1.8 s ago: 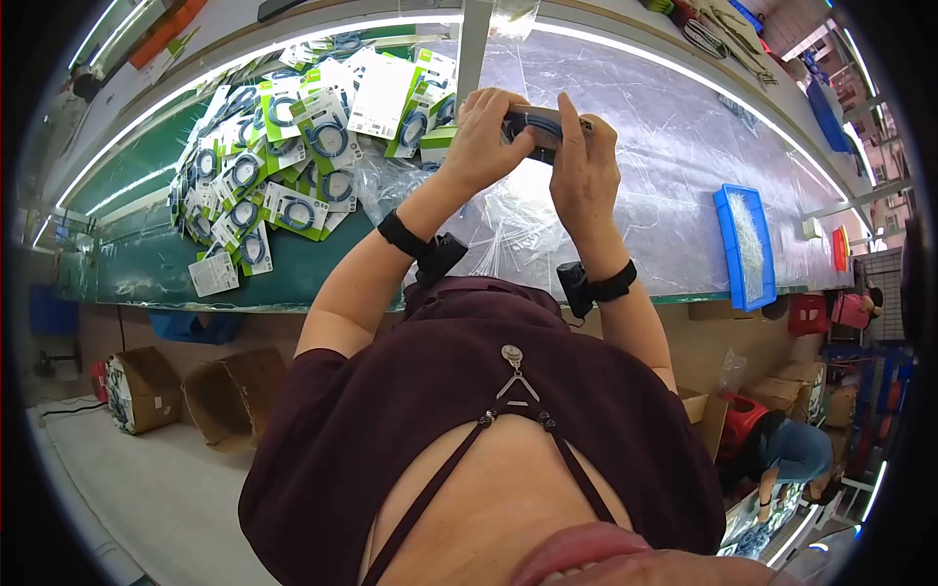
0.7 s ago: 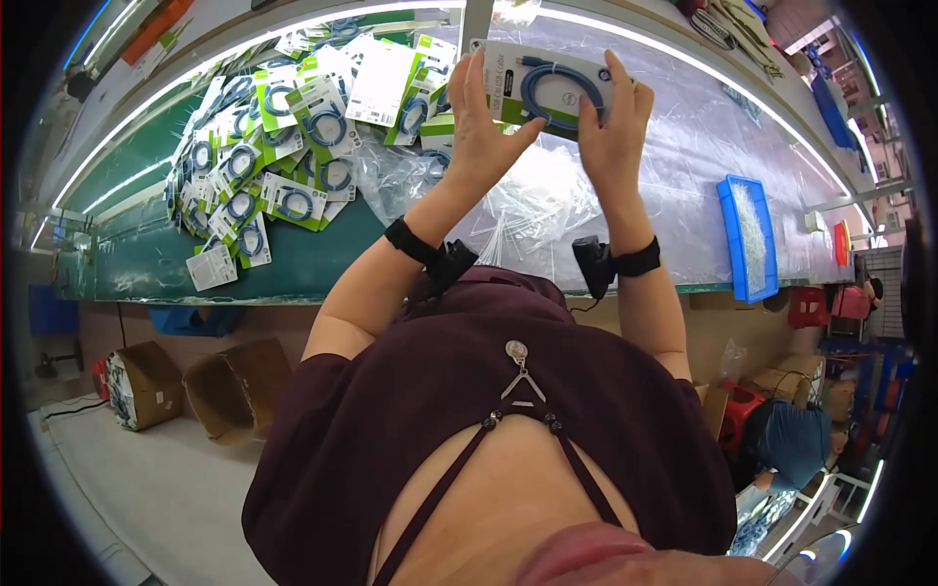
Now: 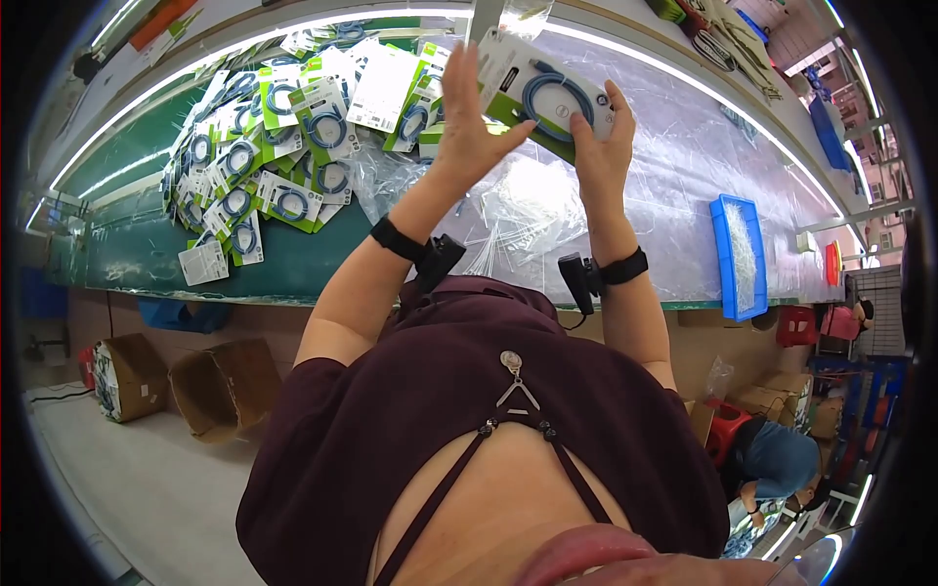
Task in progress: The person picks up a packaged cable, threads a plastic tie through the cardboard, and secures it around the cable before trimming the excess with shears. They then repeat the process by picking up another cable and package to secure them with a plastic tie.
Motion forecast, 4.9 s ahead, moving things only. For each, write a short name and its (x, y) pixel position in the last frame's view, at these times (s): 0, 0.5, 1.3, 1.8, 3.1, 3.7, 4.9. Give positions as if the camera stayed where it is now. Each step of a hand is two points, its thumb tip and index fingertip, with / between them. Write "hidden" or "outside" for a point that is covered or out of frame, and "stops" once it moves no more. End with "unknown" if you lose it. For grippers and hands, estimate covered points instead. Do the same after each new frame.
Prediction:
green and white card with coiled blue cable: (544, 97) (502, 83) (527, 90) (526, 109) (525, 124) (493, 115) (438, 182)
left hand: (529, 121)/(478, 49) (516, 124)/(514, 113) (529, 142)/(520, 120) (537, 160)/(528, 134) (504, 128)/(517, 124) (508, 156)/(497, 123) (445, 209)/(439, 190)
right hand: (577, 116)/(611, 86) (566, 112)/(592, 86) (520, 97)/(529, 80) (523, 97)/(532, 82) (543, 111)/(531, 104) (514, 145)/(530, 96) (514, 244)/(511, 239)

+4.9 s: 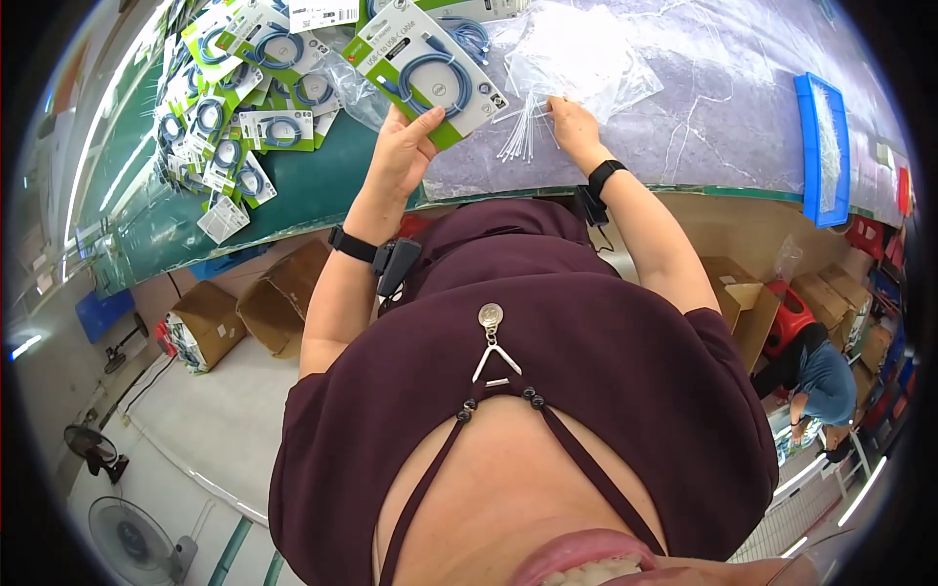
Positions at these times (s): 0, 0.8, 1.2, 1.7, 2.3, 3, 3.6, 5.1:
green and white card with coiled blue cable: (424, 73) (456, 41) outside outside outside outside outside (640, 344)
white plastic zip tie: hidden (535, 118) (532, 67) (450, 52) hidden hidden outside hidden
left hand: (440, 108)/(429, 81) (460, 71)/(467, 50) (403, 26)/(454, 15) (392, 37)/(430, 25) (386, 10)/(441, 4) outside (476, 8)/outside (548, 207)/(397, 203)
right hand: (557, 114)/(553, 107) (544, 135)/(544, 133) (561, 76)/(565, 65) (517, 53)/(509, 42) (502, 43)/(490, 31) (625, 8)/outside (552, 50)/(527, 55) (626, 190)/(645, 117)

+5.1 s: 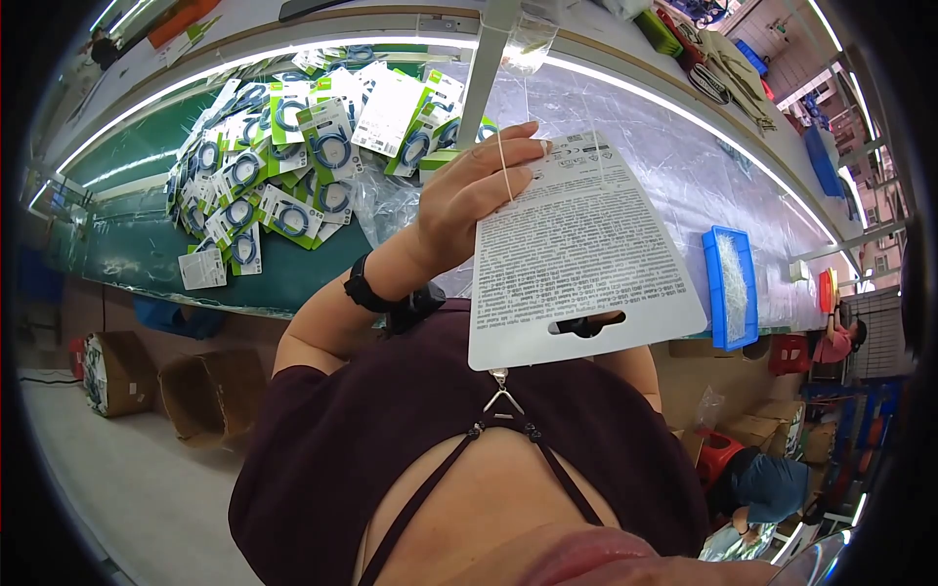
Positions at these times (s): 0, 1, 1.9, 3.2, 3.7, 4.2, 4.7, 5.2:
green and white card with coiled blue cable: (575, 242) (577, 233) (518, 90) (582, 201) (510, 97) (531, 110) (507, 123) (540, 247)
white plastic zip tie: hidden hidden (551, 167) hidden (529, 155) (529, 153) (559, 250) (573, 307)
left hand: (542, 210)/(533, 171) (526, 197)/(521, 170) (517, 157)/(503, 125) (513, 181)/(518, 161) (508, 159)/(489, 134) (513, 160)/(493, 131) (512, 181)/(504, 149) (533, 283)/(531, 260)
right hand: (561, 254)/(571, 222) (551, 251)/(543, 211) (587, 170)/(597, 149) (523, 203)/(534, 176) (546, 168)/(548, 160) (544, 167)/(545, 159) (555, 197)/(563, 183) (582, 308)/(576, 303)

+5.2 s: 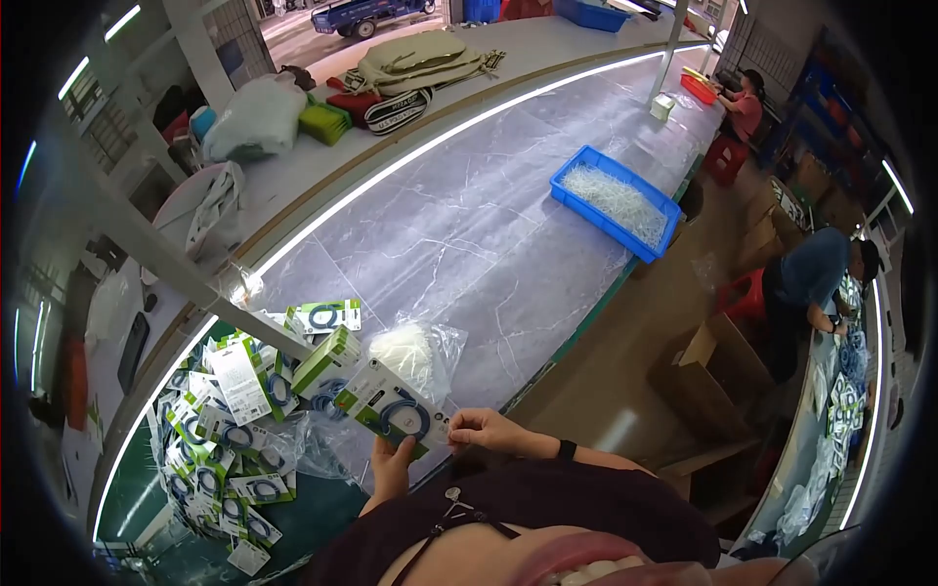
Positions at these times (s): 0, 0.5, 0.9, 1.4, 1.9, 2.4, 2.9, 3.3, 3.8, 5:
green and white card with coiled blue cable: (391, 407) (434, 388) (444, 385) (443, 398) (428, 417) (415, 446) (382, 426) (401, 424) (407, 473) (307, 478)
white plastic zip tie: (444, 438) (495, 442) (505, 441) (509, 457) (505, 468) (481, 482) (439, 453) (471, 441) (480, 467) (374, 519)
red-handled shears: hidden hidden hidden hidden (501, 215) (501, 215) (501, 215) (473, 229) (398, 293) (398, 304)
left hand: (409, 438)/(396, 421) (454, 421)/(437, 404) (465, 419)/(448, 401) (461, 438)/(441, 417) (456, 450)/(435, 432) (439, 470)/(416, 456) (401, 445)/(380, 433) (428, 440)/(403, 434) (441, 478)/(409, 479) (333, 502)/(316, 486)

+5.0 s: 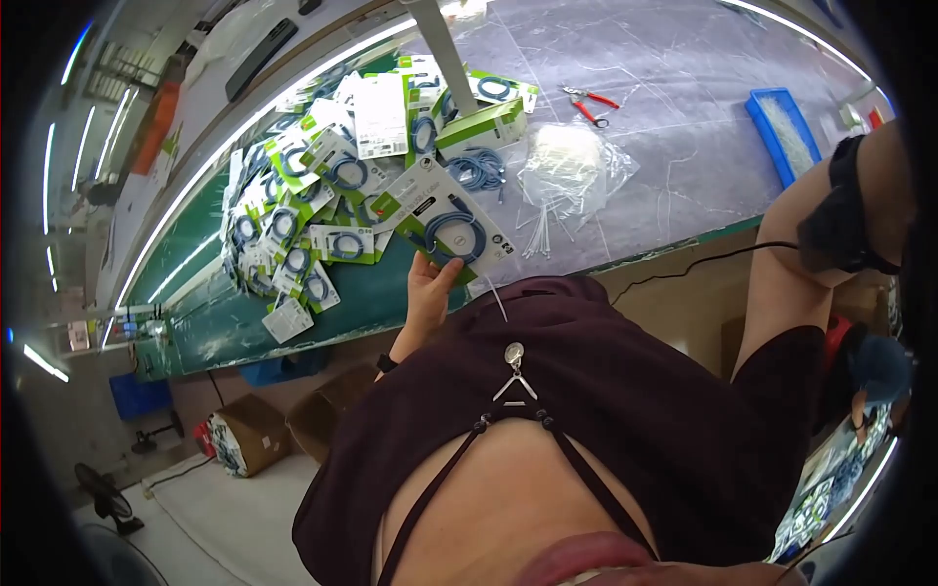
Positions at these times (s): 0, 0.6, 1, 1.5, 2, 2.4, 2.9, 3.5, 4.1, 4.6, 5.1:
green and white card with coiled blue cable: (441, 223) (444, 237) (460, 229) (477, 222) (479, 226) (477, 221) (498, 205) (492, 209) (576, 133) (597, 127) (663, 241)
white plastic zip tie: (497, 299) (513, 308) (528, 310) (538, 304) (538, 302) (537, 297) (552, 286) (553, 288) (638, 195) stops
left hand: (459, 261)/(446, 237) (466, 275)/(447, 253) (482, 272)/(463, 247) (501, 265)/(482, 241) (493, 263)/(472, 235) (498, 257)/(478, 232) (507, 245)/(493, 215) (509, 248)/(494, 226) (592, 174)/(580, 154) (609, 177)/(598, 155) (624, 216)/(626, 193)

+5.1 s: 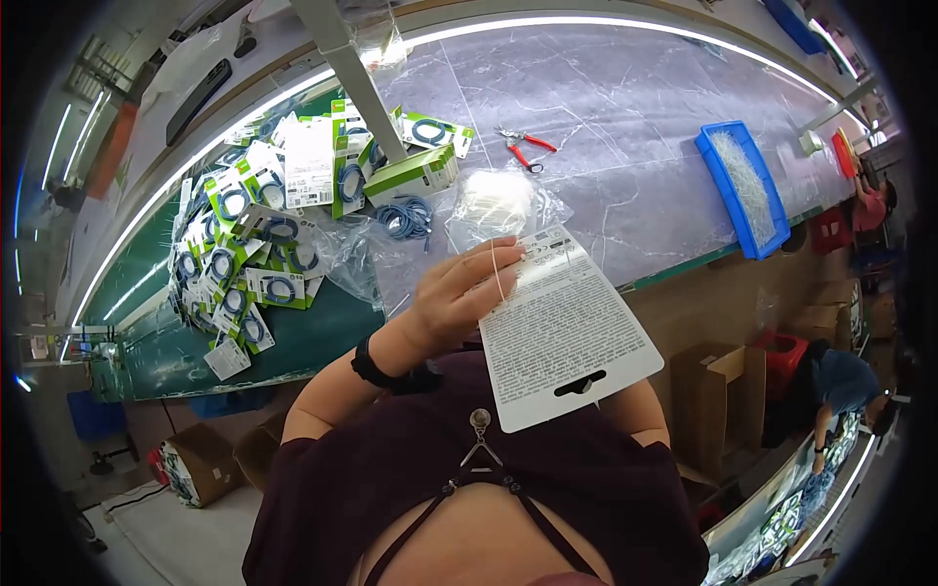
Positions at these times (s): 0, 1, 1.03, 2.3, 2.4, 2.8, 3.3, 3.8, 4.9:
green and white card with coiled blue cable: (557, 322) (543, 216) (534, 207) (521, 187) (524, 189) (565, 248) (560, 282) (551, 291) (494, 197)
white plastic zip tie: (536, 265) (546, 274) (543, 270) (516, 223) (515, 224) hidden hidden hidden (495, 238)
left hand: (517, 294)/(512, 274) (520, 269)/(513, 245) (519, 264)/(509, 239) (501, 231)/(488, 211) (501, 231)/(488, 212) (496, 256)/(498, 238) (492, 272)/(494, 254) (486, 276)/(486, 260) (482, 251)/(460, 227)
right hand: (547, 276)/(527, 258) (551, 282)/(564, 263) (551, 279)/(564, 258) (531, 242)/(524, 226) (531, 245)/(526, 225) (521, 272)/(520, 242) (506, 312)/(500, 270) (514, 299)/(511, 263) (518, 259)/(507, 241)

